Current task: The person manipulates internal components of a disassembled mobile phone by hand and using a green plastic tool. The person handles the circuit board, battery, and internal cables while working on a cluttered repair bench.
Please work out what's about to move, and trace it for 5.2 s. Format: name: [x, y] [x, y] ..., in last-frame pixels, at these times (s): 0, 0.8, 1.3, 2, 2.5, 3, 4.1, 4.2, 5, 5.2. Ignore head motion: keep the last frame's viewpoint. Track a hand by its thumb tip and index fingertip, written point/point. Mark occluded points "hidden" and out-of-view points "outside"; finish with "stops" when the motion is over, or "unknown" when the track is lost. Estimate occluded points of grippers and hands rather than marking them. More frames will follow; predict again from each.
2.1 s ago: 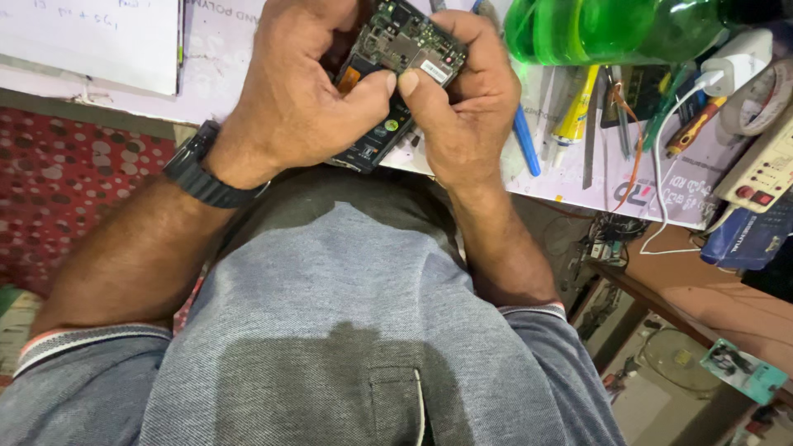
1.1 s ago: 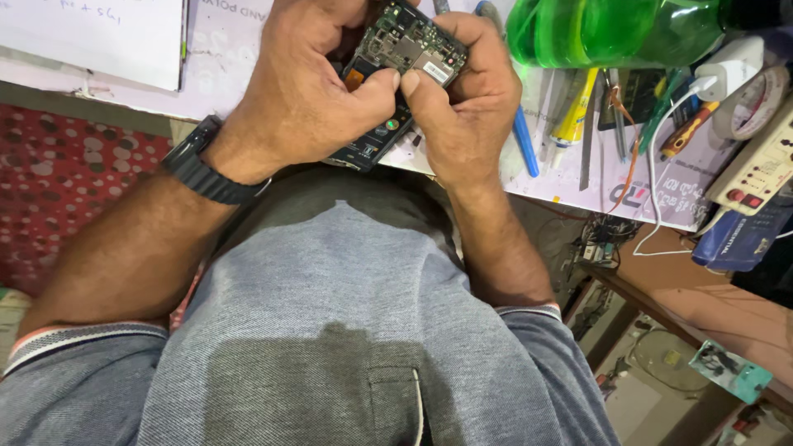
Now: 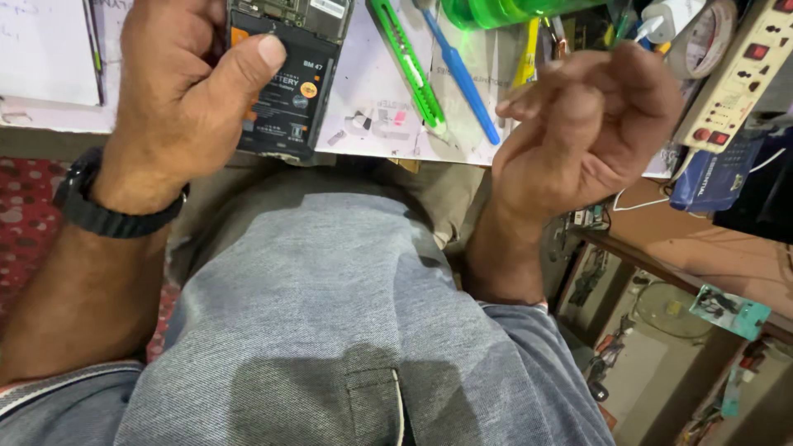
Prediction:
opened mobile phone with exposed board and battery: [287, 56] [308, 40] [284, 37] [285, 59] [282, 61] [280, 58] [279, 66] [280, 67] stops
green utility knife: [404, 57] [420, 28] [420, 40] [364, 107] outside stops
left hand: [268, 50]/[262, 56] [294, 21]/[282, 44] [277, 12]/[261, 56] [280, 28]/[292, 14] [270, 27]/[284, 17] [265, 40]/[268, 5] [270, 35]/[265, 43] [274, 36]/[271, 37] [278, 37]/[261, 52] [281, 36]/[276, 44]
right hand: [560, 89]/[610, 51] [406, 16]/outside [395, 32]/outside [387, 66]/[382, 42] [359, 41]/outside [305, 23]/outside [301, 31]/outside [302, 33]/outside [307, 37]/[316, 1] [306, 38]/[311, 1]

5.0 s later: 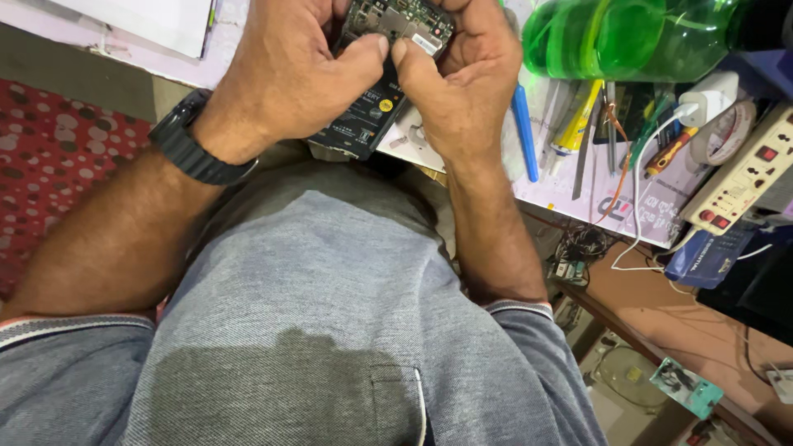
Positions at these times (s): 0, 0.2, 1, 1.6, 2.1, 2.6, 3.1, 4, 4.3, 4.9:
green utility knife: [506, 21] [506, 21] [506, 21] [506, 21] [499, 44] [492, 62] [503, 120] [482, 121] [493, 118] [514, 114]
left hand: [380, 40]/[360, 50] [385, 40]/[377, 46] [382, 45]/[378, 16] [378, 29]/[372, 21] [380, 36]/[376, 35] [391, 33]/[391, 27] [378, 36]/[375, 25] [383, 36]/[404, 3] [387, 30]/[390, 31] [388, 32]/[379, 24]
right hand: [402, 44]/[422, 15] [402, 46]/[419, 15] [384, 54]/outside [393, 40]/outside [390, 30]/outside [473, 92]/[507, 48] [493, 128]/[519, 78] [476, 86]/[462, 73] [443, 77]/[497, 7] [413, 43]/outside

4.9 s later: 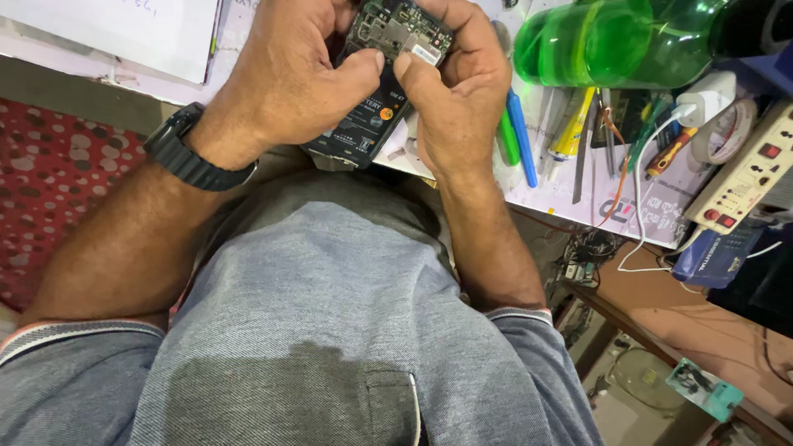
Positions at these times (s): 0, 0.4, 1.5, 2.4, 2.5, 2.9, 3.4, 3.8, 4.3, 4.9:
left hand: [378, 52]/[370, 44] [375, 52]/[359, 53] [375, 65]/[359, 60] [371, 65]/[369, 57] [364, 64]/[368, 56] [368, 56]/[349, 48] [372, 59]/[369, 25] [367, 57]/[368, 19] [376, 56]/[371, 27] [372, 57]/[371, 40]
right hand: [403, 60]/[419, 20] [398, 58]/[414, 20] [391, 62]/[400, 26] [398, 68]/[408, 30] [397, 65]/[406, 30] [391, 69]/[402, 31] [399, 70]/[408, 30] stops

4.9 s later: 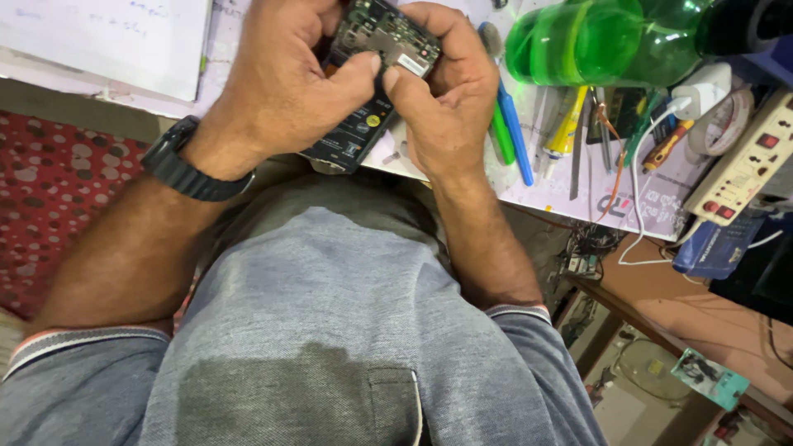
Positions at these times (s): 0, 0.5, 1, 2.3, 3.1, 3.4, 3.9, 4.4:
green utility knife: [499, 124] [499, 124] [499, 124] [499, 124] [484, 105] [474, 131] [461, 127] hidden
left hand: [366, 59]/[365, 42] [364, 47]/[347, 28] [372, 48]/[340, 70] [361, 54]/[334, 46] [367, 59]/[377, 5] [358, 61]/[374, 27] [367, 61]/[373, 50] [378, 59]/[365, 55]
right hand: [389, 69]/[401, 25] [492, 172]/[535, 178] [499, 117]/[523, 99] [499, 94]/[538, 39] [477, 106]/[493, 93] [482, 118]/[490, 70] [454, 129]/[461, 108] [411, 69]/outside

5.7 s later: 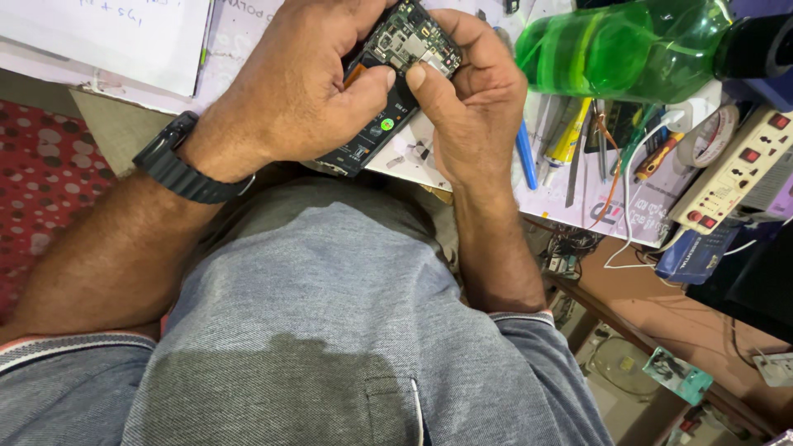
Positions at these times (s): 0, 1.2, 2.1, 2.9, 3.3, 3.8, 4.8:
right hand: [411, 69]/[427, 26] [402, 78]/[419, 30] [398, 87]/[414, 41] [403, 80]/[412, 39] [405, 76]/[413, 44] [403, 77]/[412, 30] [405, 77]/[415, 33]

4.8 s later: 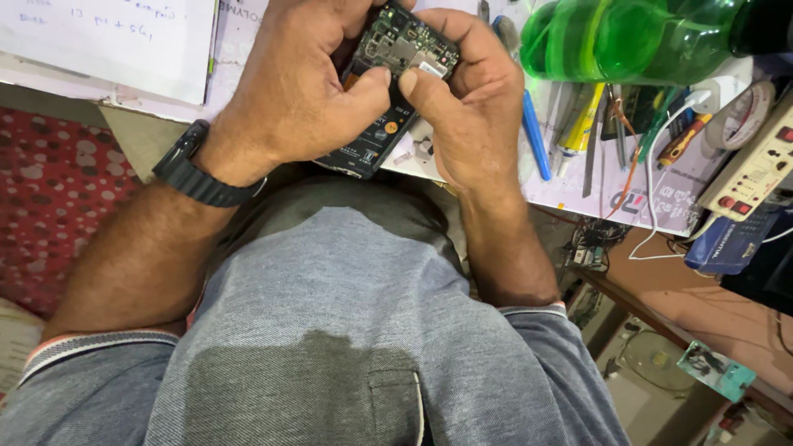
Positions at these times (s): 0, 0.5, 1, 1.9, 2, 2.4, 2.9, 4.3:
opened mobile phone with exposed board and battery: [384, 89] [384, 89] [386, 91] [386, 100] [384, 94] [395, 83] [404, 77] [398, 81]
left hand: [377, 70]/[387, 40] [382, 70]/[398, 23] [380, 74]/[400, 21] [379, 75]/[385, 15] [384, 69]/[384, 16] [388, 60]/[397, 24] [386, 66]/[396, 0] [381, 66]/outside
right hand: [407, 73]/[416, 27] [411, 71]/[417, 33] [408, 86]/[426, 34] [467, 108]/[496, 82] [464, 95]/[489, 75] [412, 107]/[427, 80] [408, 136]/[418, 68] [407, 138]/[415, 67]

